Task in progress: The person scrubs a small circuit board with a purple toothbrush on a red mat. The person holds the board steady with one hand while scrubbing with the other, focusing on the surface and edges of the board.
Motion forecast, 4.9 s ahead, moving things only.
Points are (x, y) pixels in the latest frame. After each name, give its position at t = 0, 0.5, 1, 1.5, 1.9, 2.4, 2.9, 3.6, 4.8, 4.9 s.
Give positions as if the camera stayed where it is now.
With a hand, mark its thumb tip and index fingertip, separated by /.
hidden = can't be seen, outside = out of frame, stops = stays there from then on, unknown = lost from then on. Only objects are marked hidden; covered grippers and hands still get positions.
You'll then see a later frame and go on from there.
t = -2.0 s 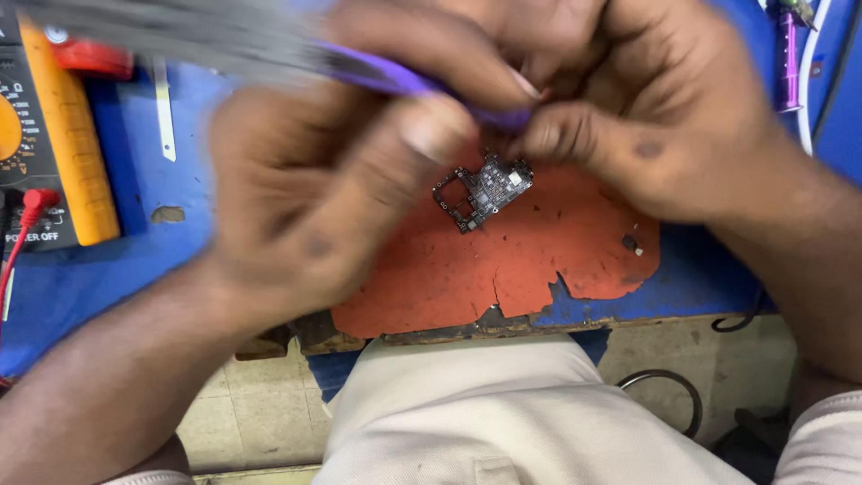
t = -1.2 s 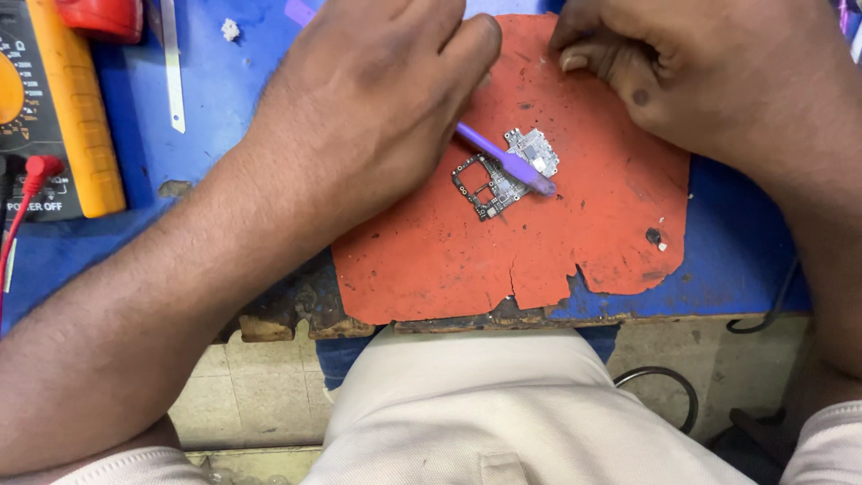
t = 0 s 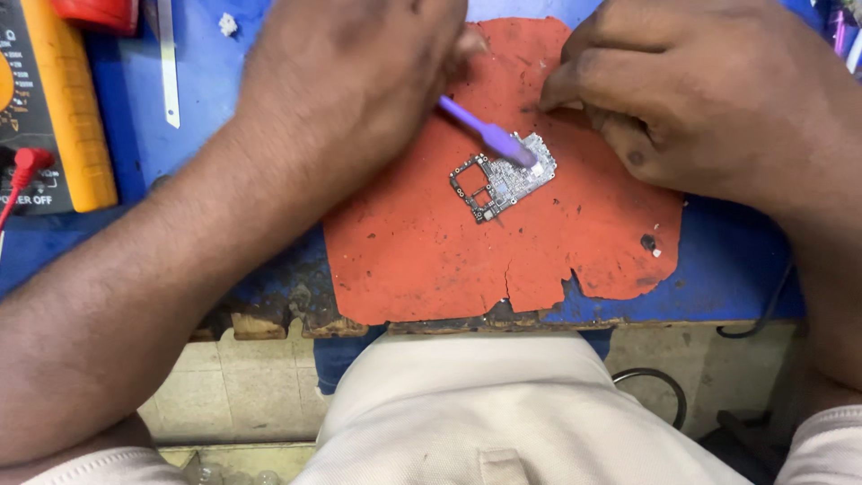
purple toothbrush: (469, 120) (471, 123) (465, 113) (469, 154) (470, 127) (458, 125) (467, 147) (475, 158) (463, 142) (474, 154)
left hand: (472, 77)/(446, 68) (478, 72)/(447, 66) (466, 60)/(433, 56) (469, 85)/(440, 75) (471, 73)/(436, 67) (469, 75)/(434, 70) (470, 87)/(439, 76) (473, 101)/(434, 87) (476, 83)/(439, 72) (483, 104)/(451, 89)
right hand: (594, 95)/(552, 88) (601, 97)/(554, 87) (601, 102)/(553, 95) (597, 84)/(583, 71) (601, 89)/(596, 76) (590, 90)/(572, 78) (587, 89)/(573, 73) (586, 80)/(572, 70) (584, 79)/(573, 77) (585, 80)/(576, 77)

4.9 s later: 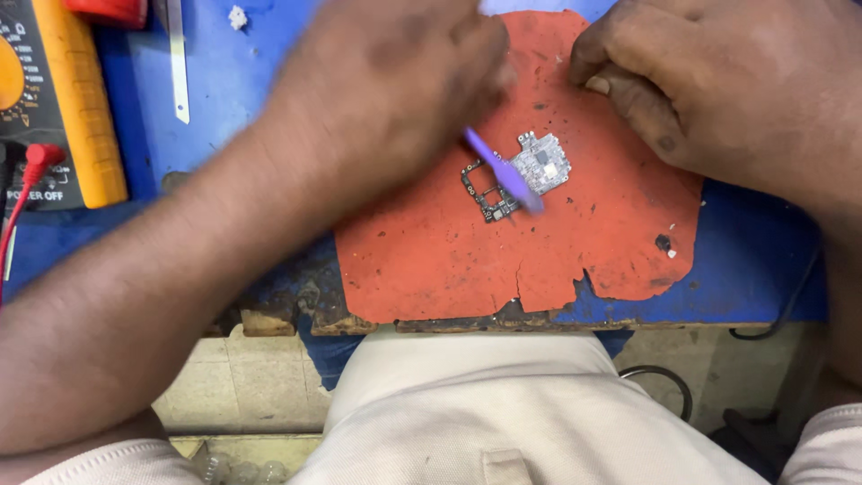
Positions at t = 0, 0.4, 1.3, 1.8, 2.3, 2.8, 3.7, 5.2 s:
purple toothbrush: (485, 151) (487, 171) (481, 132) (497, 163) (489, 136) (483, 133) (476, 124) hidden
left hand: (495, 99)/(461, 82) (497, 97)/(459, 81) (478, 77)/(448, 63) (480, 83)/(456, 69) (480, 75)/(458, 52) (476, 69)/(453, 55) (471, 61)/(455, 47) unknown

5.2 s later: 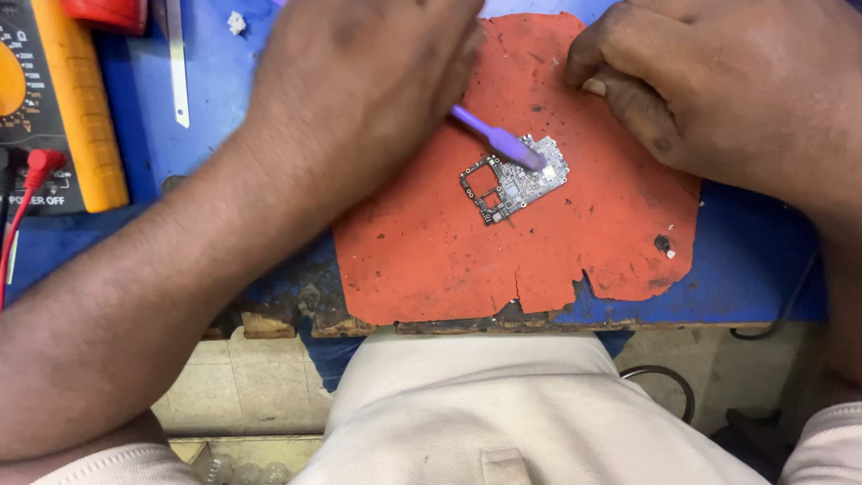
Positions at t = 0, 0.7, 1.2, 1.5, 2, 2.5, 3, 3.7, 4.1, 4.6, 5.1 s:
purple toothbrush: hidden (499, 179) (473, 130) (478, 144) (468, 138) (473, 154) (489, 177) (468, 134) (491, 186) (484, 176) (478, 154)

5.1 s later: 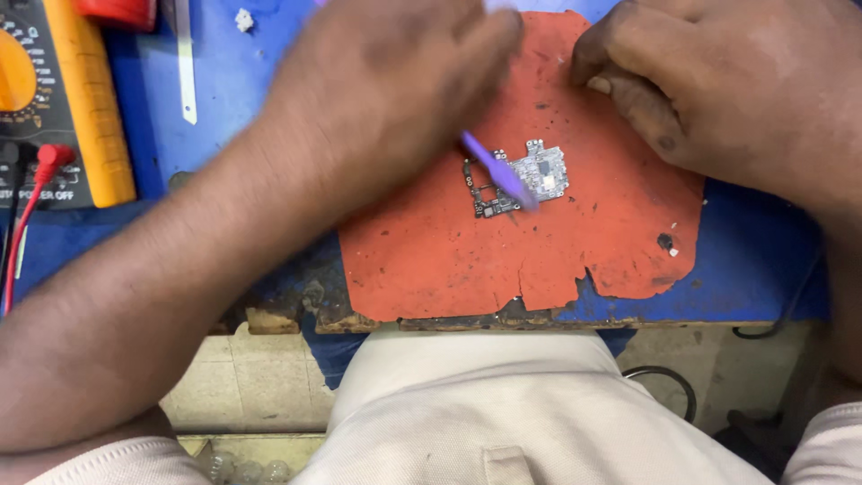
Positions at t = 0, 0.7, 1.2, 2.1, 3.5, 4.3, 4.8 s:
purple toothbrush: (481, 152) (476, 136) (485, 158) (493, 140) (508, 160) (505, 143) (502, 130)
left hand: (479, 79)/(468, 66) (475, 72)/(461, 62) (485, 95)/(469, 79) (485, 78)/(473, 64) (505, 81)/(487, 67) (496, 56)/(483, 45) (498, 52)/(481, 43)
right hand: (598, 76)/(589, 68) (598, 77)/(590, 67) (599, 80)/(586, 64) (598, 79)/(584, 65) (607, 83)/(583, 67) (608, 86)/(580, 70) (610, 90)/(581, 74)

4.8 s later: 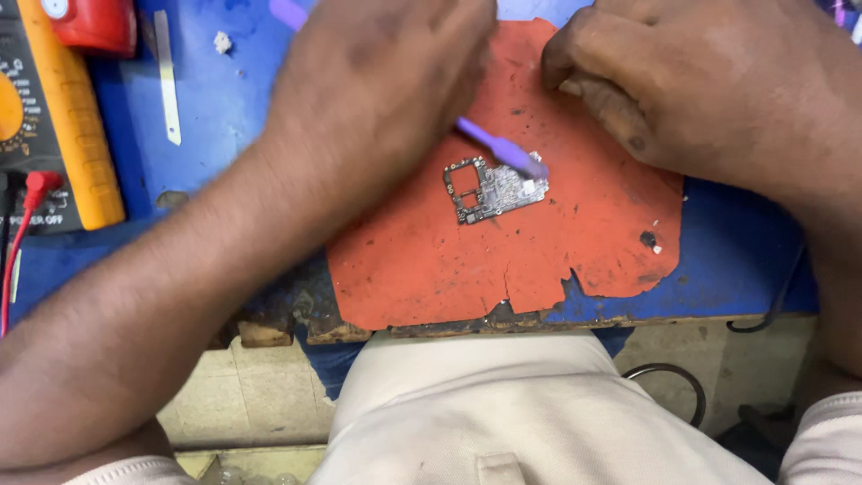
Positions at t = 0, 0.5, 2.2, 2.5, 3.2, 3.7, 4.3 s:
purple toothbrush: (481, 135) hidden (451, 130) (453, 143) (457, 173) (476, 197) (478, 160)
right hand: (585, 92)/(557, 77) (580, 90)/(557, 77) (578, 82)/(560, 69) (576, 81)/(557, 71) (566, 83)/(556, 73) (584, 83)/(562, 73) (581, 86)/(564, 73)

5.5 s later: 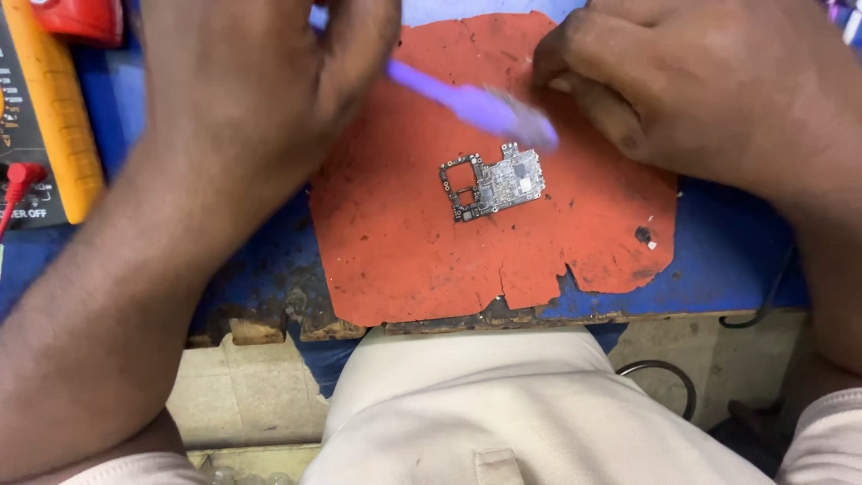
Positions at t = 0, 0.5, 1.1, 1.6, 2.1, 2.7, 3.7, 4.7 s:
purple toothbrush: (438, 90) (342, 221) (581, 107) (556, 149) (570, 121) (591, 107) (553, 122) (556, 121)
left hand: (348, 6)/(347, 18) (448, 116)/(449, 108) (466, 126)/(475, 95) (428, 94)/(449, 83) (445, 195)/(485, 156) (423, 206)/(462, 165) (427, 204)/(462, 173) (414, 199)/(457, 175)
right hand: (578, 73)/(560, 63) (513, 245)/(514, 26) (655, 68)/(616, 57) (594, 120)/(601, 94) (590, 86)/(598, 69) (611, 101)/(616, 78) (578, 116)/(593, 81) (591, 110)/(609, 71)

